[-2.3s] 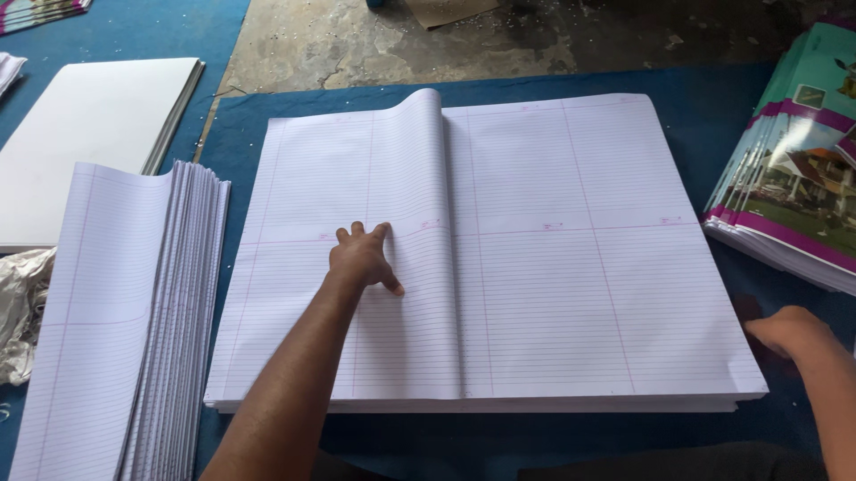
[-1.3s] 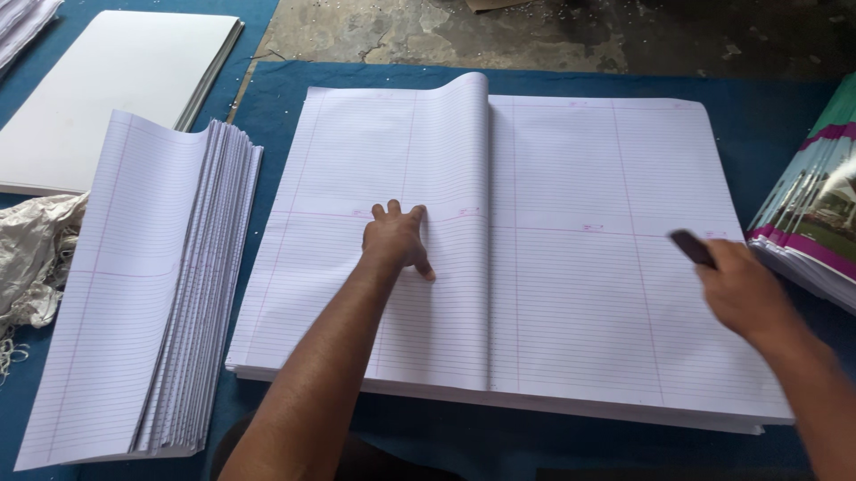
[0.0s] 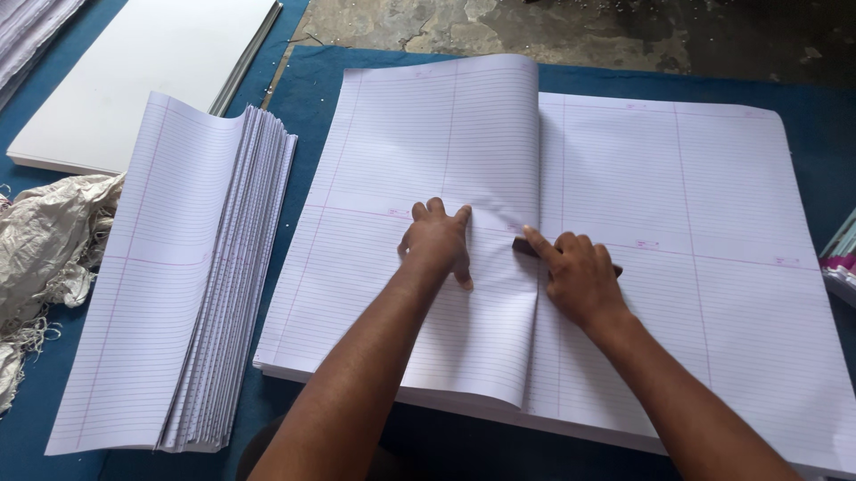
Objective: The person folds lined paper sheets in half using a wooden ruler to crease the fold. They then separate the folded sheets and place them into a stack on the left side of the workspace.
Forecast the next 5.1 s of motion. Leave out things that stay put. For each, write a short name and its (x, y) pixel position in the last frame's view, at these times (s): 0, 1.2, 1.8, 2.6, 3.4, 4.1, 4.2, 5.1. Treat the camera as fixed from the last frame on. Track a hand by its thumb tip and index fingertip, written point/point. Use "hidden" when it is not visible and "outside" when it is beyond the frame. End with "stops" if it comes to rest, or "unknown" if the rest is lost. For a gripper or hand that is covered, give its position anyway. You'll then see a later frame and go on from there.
dark wooden ruler: (562, 257) (567, 121) (566, 109) (556, 193) (550, 278) (549, 371) (551, 376) (592, 295)
left hand: (469, 292)/(469, 209) (471, 291)/(468, 207) (468, 291)/(467, 207) (466, 294)/(454, 221) (466, 288)/(439, 236) stops
right hand: (561, 261)/(528, 230) (562, 128)/(553, 92) (555, 114)/(562, 82) (551, 201)/(541, 172) (546, 288)/(520, 257) (548, 384)/(513, 362) (551, 391)/(512, 372) (591, 308)/(585, 273)

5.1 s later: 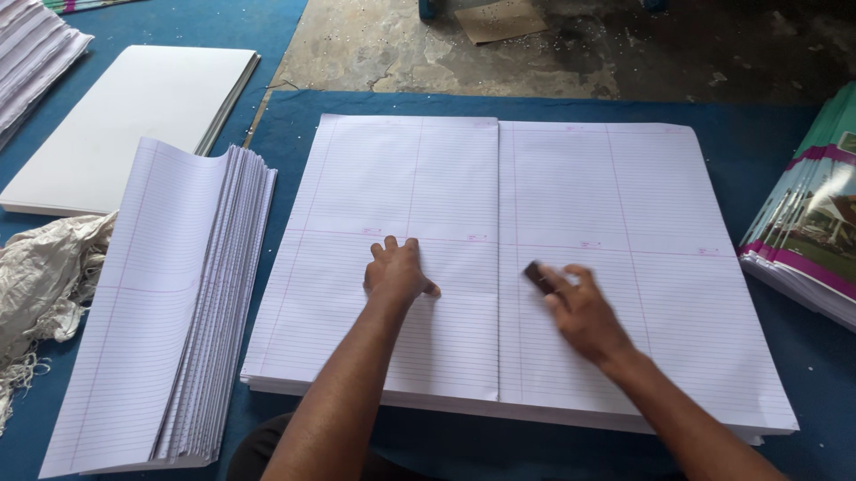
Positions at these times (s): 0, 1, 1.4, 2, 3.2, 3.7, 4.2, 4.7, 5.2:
dark wooden ruler: (551, 289) (627, 281) stops
folded lined paper sheets: (395, 243) (399, 241) (398, 240) (428, 239) (468, 241) (440, 238) stops
left hand: (440, 297)/(413, 253) (398, 272)/(386, 260) (306, 265)/(297, 256) (339, 266)/(315, 253) (386, 262)/(378, 248) (378, 255)/(377, 247) (395, 253)/(380, 246) (392, 257)/(379, 248) (389, 256)/(383, 248)
right hand: (551, 301)/(544, 271) (505, 253)/(529, 240) (488, 238)/(493, 253) (528, 228)/(532, 239) (497, 251)/(531, 220) (458, 246)/(480, 210) (456, 246)/(469, 209) stops

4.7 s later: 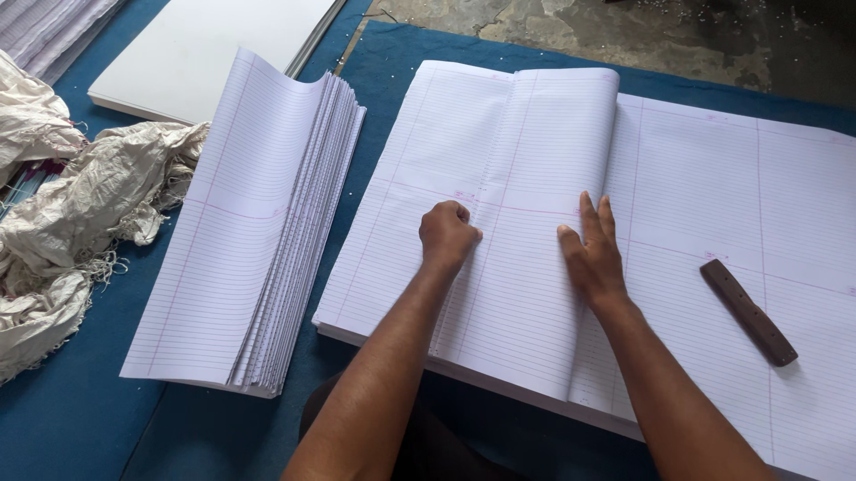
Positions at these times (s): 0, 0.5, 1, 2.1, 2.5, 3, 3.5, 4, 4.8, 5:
dark wooden ruler: (749, 313) (749, 313) (749, 313) (745, 318) (733, 299) (606, 245) (592, 257) (608, 184) (631, 115) (633, 109)
left hand: (479, 234)/(467, 222) (475, 233)/(470, 222) (467, 230)/(468, 222) (481, 246)/(487, 241) (493, 261)/(492, 207) (489, 252)/(496, 189) (486, 249)/(493, 186) (491, 231)/(493, 185) (490, 232)/(500, 189) (494, 232)/(500, 190)
right hand: (563, 229)/(588, 195) (555, 232)/(582, 196) (550, 235)/(574, 202) (724, 306)/(752, 267) (726, 309)/(741, 297) (606, 257)/(591, 226) (586, 268)/(583, 240) (599, 194)/(601, 168) (623, 123)/(636, 99) (626, 117)/(640, 96)

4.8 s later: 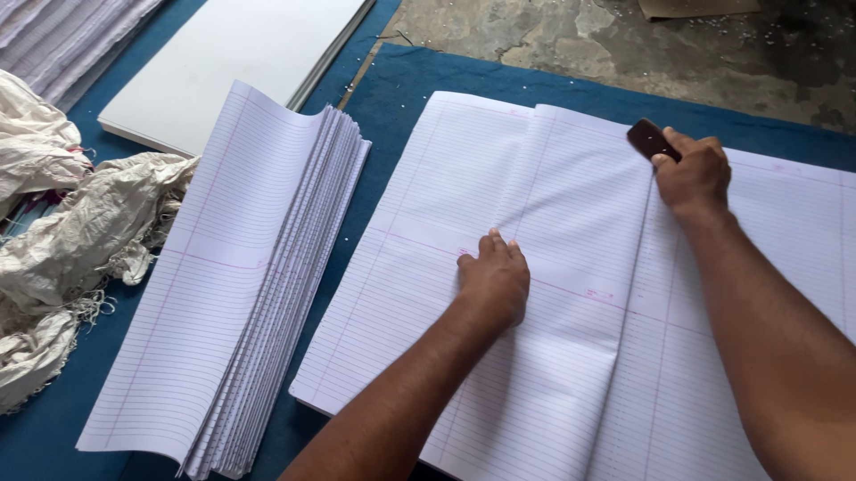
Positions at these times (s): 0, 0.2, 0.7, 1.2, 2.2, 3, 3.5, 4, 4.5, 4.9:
dark wooden ruler: (665, 154) (667, 146) (661, 179) (640, 232) (627, 378) outside outside outside outside outside
folded lined paper sheets: (559, 283) (561, 288) (561, 289) (549, 285) (545, 292) (541, 289) (545, 286) (544, 286) (540, 283) (536, 296)
left hand: (496, 291)/(509, 238) (501, 290)/(508, 239) (495, 299)/(504, 244) (488, 301)/(504, 250) (501, 383)/(505, 277) (499, 376)/(501, 274) (499, 372)/(503, 270) (496, 375)/(501, 272) (519, 338)/(523, 291) (598, 412)/(596, 342)
right hand: (655, 159)/(671, 130) (658, 152)/(676, 126) (648, 183)/(656, 154) (625, 230)/(629, 201) (602, 348)/(598, 313) (596, 440)/(577, 405) outside/(565, 453) outside/(579, 438) (786, 453)/(770, 415) outside

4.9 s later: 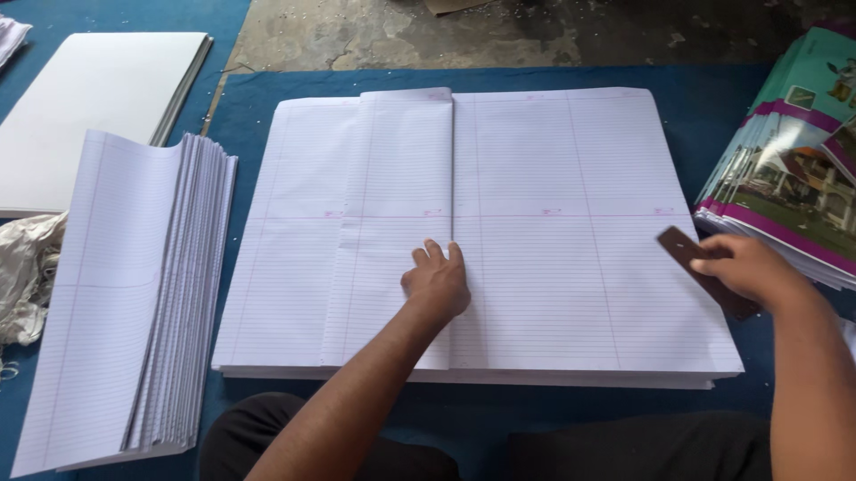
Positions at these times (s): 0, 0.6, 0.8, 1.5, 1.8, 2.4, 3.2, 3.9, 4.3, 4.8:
dark wooden ruler: (706, 271) (749, 334) (754, 317) stops
folded lined paper sheets: (396, 220) (392, 222) (391, 222) (440, 198) (489, 198) (459, 222) (358, 205) (139, 247) (125, 281) (141, 284)
left hand: (459, 287)/(449, 242) (447, 255)/(430, 228) (432, 238)/(430, 231) (457, 184)/(455, 193) (455, 159)/(462, 151) (425, 240)/(403, 226) (313, 215)/(298, 188) (88, 279)/(64, 255) (75, 311)/(46, 287) (97, 313)/(72, 297)
right hand: (698, 268)/(703, 252) (738, 321)/(756, 319) (728, 292)/(747, 293) (557, 259)/(556, 267) (547, 238)/(536, 255) (503, 273)/(510, 263) (373, 256)/(395, 230) (142, 320)/(174, 284) (124, 352)/(162, 315) (144, 361)/(193, 293)

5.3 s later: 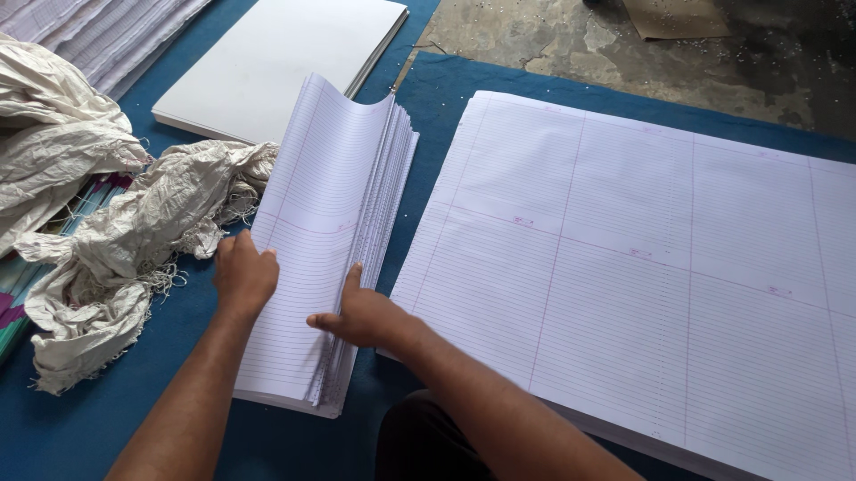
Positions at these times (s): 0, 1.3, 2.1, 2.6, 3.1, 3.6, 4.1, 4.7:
folded lined paper sheets: (308, 238) (288, 227) (288, 227) (288, 227) hidden hidden hidden hidden
left hand: (273, 250)/(245, 230) (640, 333)/(648, 310) (815, 404)/(812, 375) (853, 407)/(854, 394) outside outside outside outside
right hand: (311, 316)/(361, 263) (734, 362)/(735, 346) outside outside outside outside outside outside

